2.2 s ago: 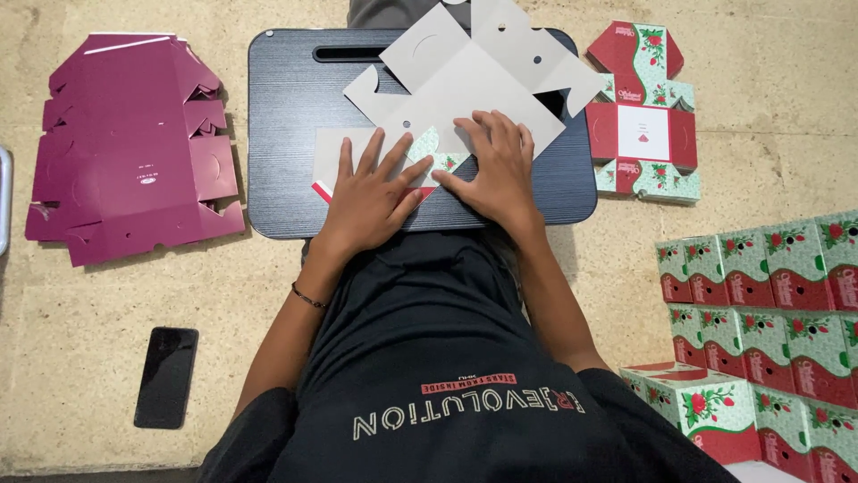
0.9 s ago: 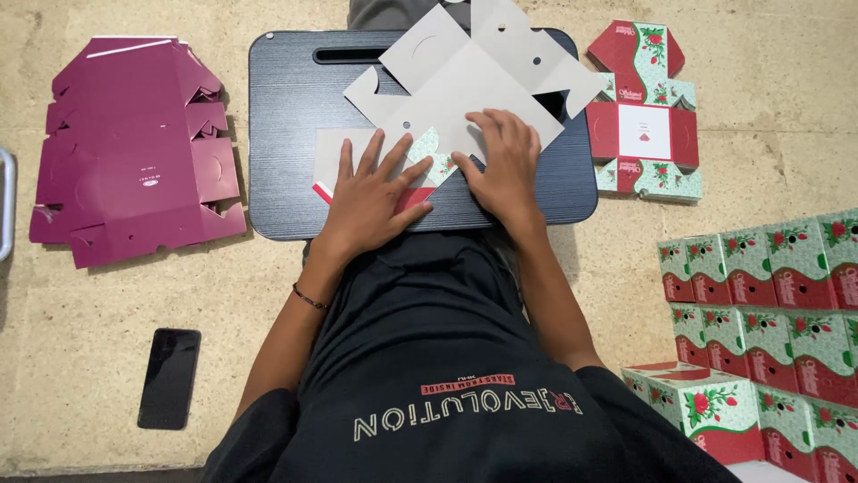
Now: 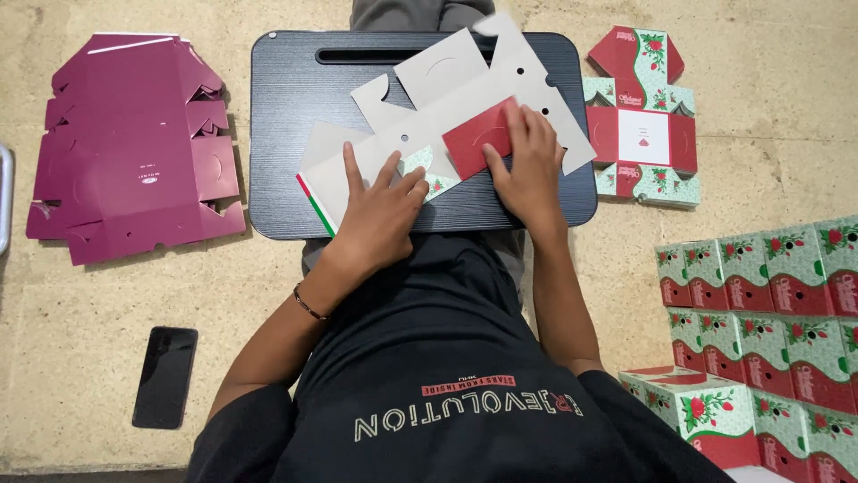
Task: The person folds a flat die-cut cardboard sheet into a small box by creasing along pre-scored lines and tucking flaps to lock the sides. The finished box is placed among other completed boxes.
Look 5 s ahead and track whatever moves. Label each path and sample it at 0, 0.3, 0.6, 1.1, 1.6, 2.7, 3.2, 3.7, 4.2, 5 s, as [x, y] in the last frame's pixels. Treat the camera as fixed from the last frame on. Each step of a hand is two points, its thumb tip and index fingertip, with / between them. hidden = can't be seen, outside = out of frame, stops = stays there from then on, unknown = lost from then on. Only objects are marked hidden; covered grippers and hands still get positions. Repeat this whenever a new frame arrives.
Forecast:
red and green die-cut cardboard box sheet: [442, 123] [438, 122] [405, 129] [395, 135] [396, 134] [397, 134] [397, 134] [391, 133] [388, 136] [330, 180]
left hand: [394, 227]/[424, 186] [405, 218]/[436, 174] [426, 203]/[439, 156] [431, 204]/[423, 154] [433, 206]/[420, 152] [433, 207]/[420, 153] [433, 206]/[426, 156] [426, 197]/[420, 154] [420, 198]/[417, 161] [443, 203]/[441, 159]
right hand: [486, 147]/[507, 103] [465, 159]/[488, 121] [436, 184]/[449, 143] [468, 156]/[455, 128] [464, 154]/[455, 116] [461, 157]/[464, 104] [446, 168]/[459, 109] [539, 224]/[543, 165] [526, 200]/[535, 153] [455, 181]/[470, 155]

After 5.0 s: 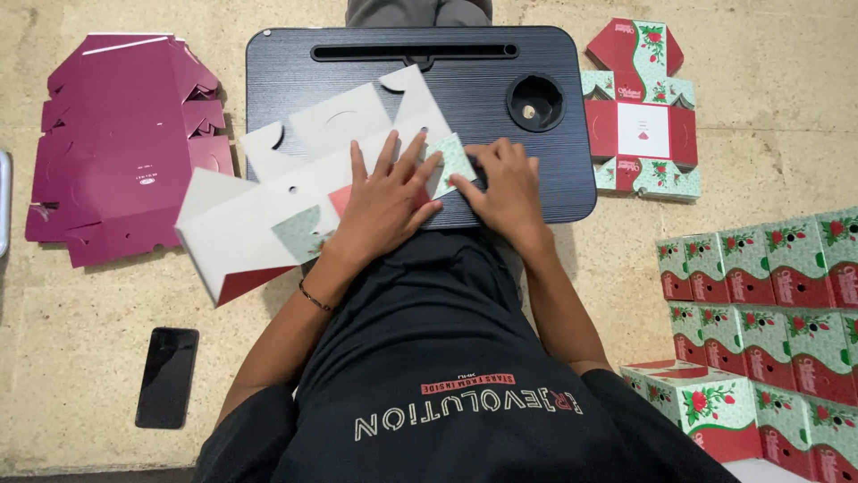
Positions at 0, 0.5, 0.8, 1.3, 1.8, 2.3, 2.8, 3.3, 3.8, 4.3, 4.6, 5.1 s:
red and green die-cut cardboard box sheet: [326, 178] [322, 178] [321, 178] [322, 178] [321, 177] [321, 177] [326, 173] [372, 145] [439, 95] [416, 100] [413, 100] [409, 97]
left hand: [440, 200]/[437, 156] [438, 207]/[438, 162] [437, 207]/[438, 161] [438, 208]/[437, 163] [438, 207]/[438, 162] [438, 207]/[437, 161] [444, 226]/[445, 174] [461, 253]/[474, 211] [439, 207]/[462, 195] [411, 198]/[427, 153] [399, 192]/[427, 176] [431, 207]/[428, 163]
right hand: [452, 178]/[467, 152] [436, 187]/[450, 139] [446, 182]/[459, 133] [433, 190]/[444, 141] [433, 188]/[445, 143] [450, 178]/[465, 135] [464, 162]/[478, 124] [480, 144]/[498, 111] [544, 128]/[549, 121] [436, 222]/[439, 201] [446, 209]/[448, 192] [436, 196]/[443, 141]

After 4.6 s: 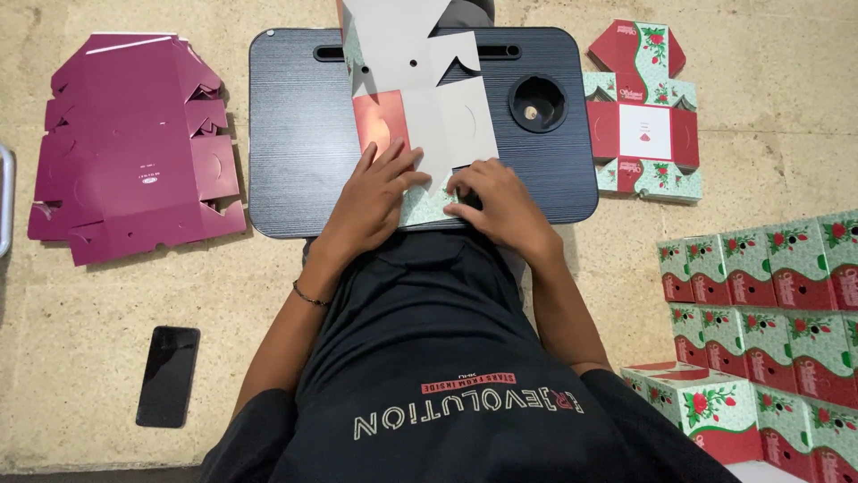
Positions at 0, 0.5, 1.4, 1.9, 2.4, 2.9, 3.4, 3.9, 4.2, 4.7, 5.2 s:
red and green die-cut cardboard box sheet: [416, 101] [412, 98] [413, 99] [416, 100] [419, 100] [428, 103] [460, 107] [462, 103] [474, 125] stops
left hand: [402, 192]/[429, 176] [433, 207]/[430, 163] [432, 212]/[406, 144] [431, 215]/[411, 147] [432, 216]/[415, 150] [424, 224]/[420, 151] [405, 207]/[409, 179] [413, 201]/[417, 161] [386, 197]/[398, 155] [411, 178]/[407, 144] [417, 186]/[418, 159]
right hand: [448, 209]/[450, 193] [438, 196]/[446, 141] [442, 205]/[451, 143] [442, 212]/[448, 142] [439, 214]/[445, 136] [476, 148]/[498, 95] [468, 177]/[470, 131] [493, 144]/[483, 133] [461, 168]/[458, 169] [436, 167]/[442, 138] [452, 161]/[462, 131]

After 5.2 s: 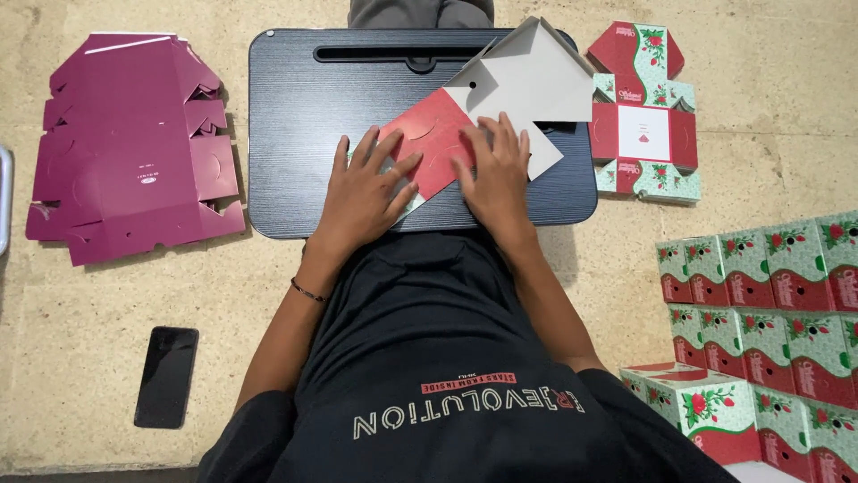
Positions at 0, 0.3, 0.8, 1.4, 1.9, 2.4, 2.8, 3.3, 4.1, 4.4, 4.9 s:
red and green die-cut cardboard box sheet: [472, 127] [472, 128] [472, 128] [471, 127] [472, 127] [470, 127] [472, 127] [458, 135] [430, 155] stops
left hand: [415, 185]/[417, 159] [414, 184]/[417, 159] [413, 184]/[418, 160] [414, 183]/[417, 160] [415, 184]/[417, 160] [431, 205]/[419, 159] [427, 203]/[417, 159] [390, 222]/[389, 178] [423, 201]/[402, 141] [432, 201]/[416, 147] [430, 200]/[418, 148]
right hand: [451, 161]/[461, 131] [439, 176]/[457, 135] [428, 185]/[450, 143] [434, 183]/[456, 142] [451, 173]/[476, 128] [470, 159]/[499, 120] [456, 188]/[496, 125] [501, 173]/[503, 137] [450, 171]/[456, 134] [450, 175]/[457, 141] [448, 183]/[466, 132]

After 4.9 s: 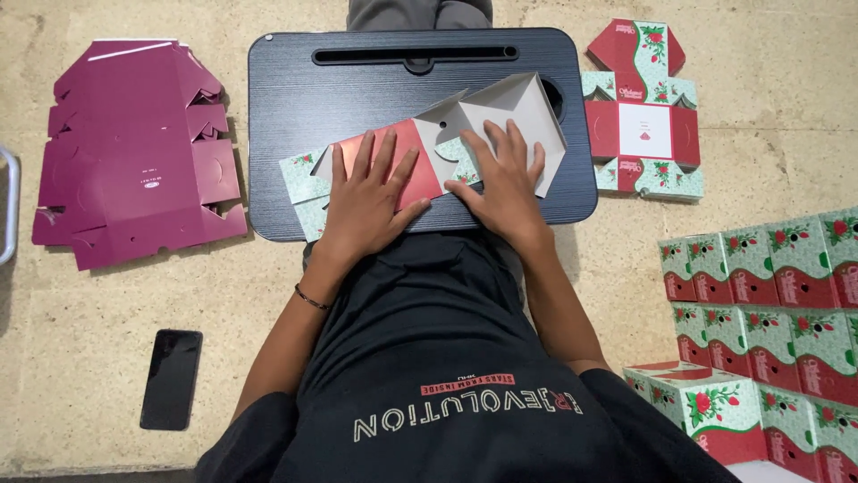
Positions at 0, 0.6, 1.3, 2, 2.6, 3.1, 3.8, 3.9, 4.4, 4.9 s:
red and green die-cut cardboard box sheet: [430, 154] [431, 154] [431, 154] [431, 154] [427, 154] [392, 173] [383, 173] stops
left hand: [429, 200]/[416, 149] [429, 200]/[416, 149] [429, 200]/[416, 150] [429, 200]/[416, 150] [426, 201]/[413, 151] [416, 209]/[382, 167] [417, 189]/[374, 142] stops
right hand: [447, 183]/[465, 132] [454, 179]/[471, 131] [450, 181]/[465, 136] [448, 183]/[462, 140] [539, 166]/[533, 142] [485, 162]/[486, 150] [484, 171]/[513, 122] [458, 186]/[483, 129] [493, 166]/[531, 111] [455, 182]/[485, 120]

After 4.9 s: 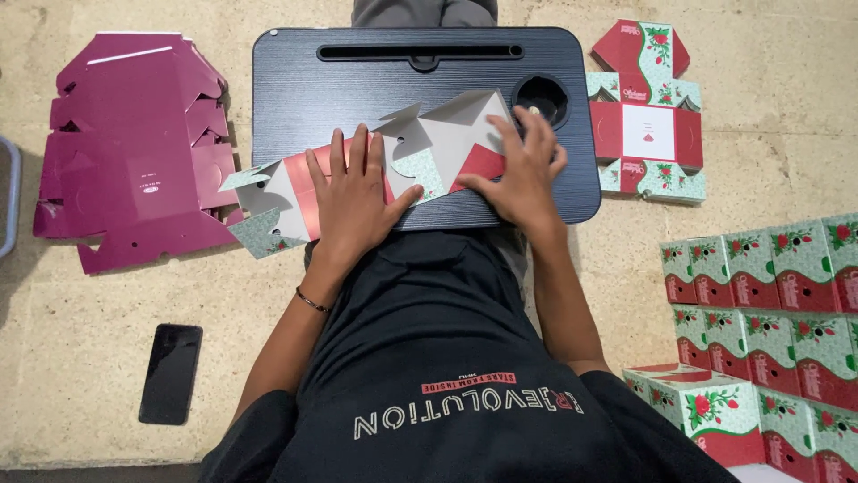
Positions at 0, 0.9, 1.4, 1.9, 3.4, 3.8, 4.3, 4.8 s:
red and green die-cut cardboard box sheet: [386, 169] [385, 169] [388, 169] [390, 167] [454, 150] [459, 153] [468, 155] [455, 145]
left hand: [421, 186]/[379, 138] [422, 186]/[380, 137] [422, 186]/[381, 138] [426, 183]/[397, 132] [372, 159]/[369, 161] [374, 160]/[370, 167] [404, 179]/[403, 183] [404, 181]/[409, 180]
right hand: [459, 180]/[490, 118] [506, 161]/[542, 110] [463, 180]/[490, 122] [488, 170]/[508, 152] [421, 171]/[416, 167] [419, 186]/[414, 169] [418, 172]/[412, 176] [495, 165]/[501, 134]

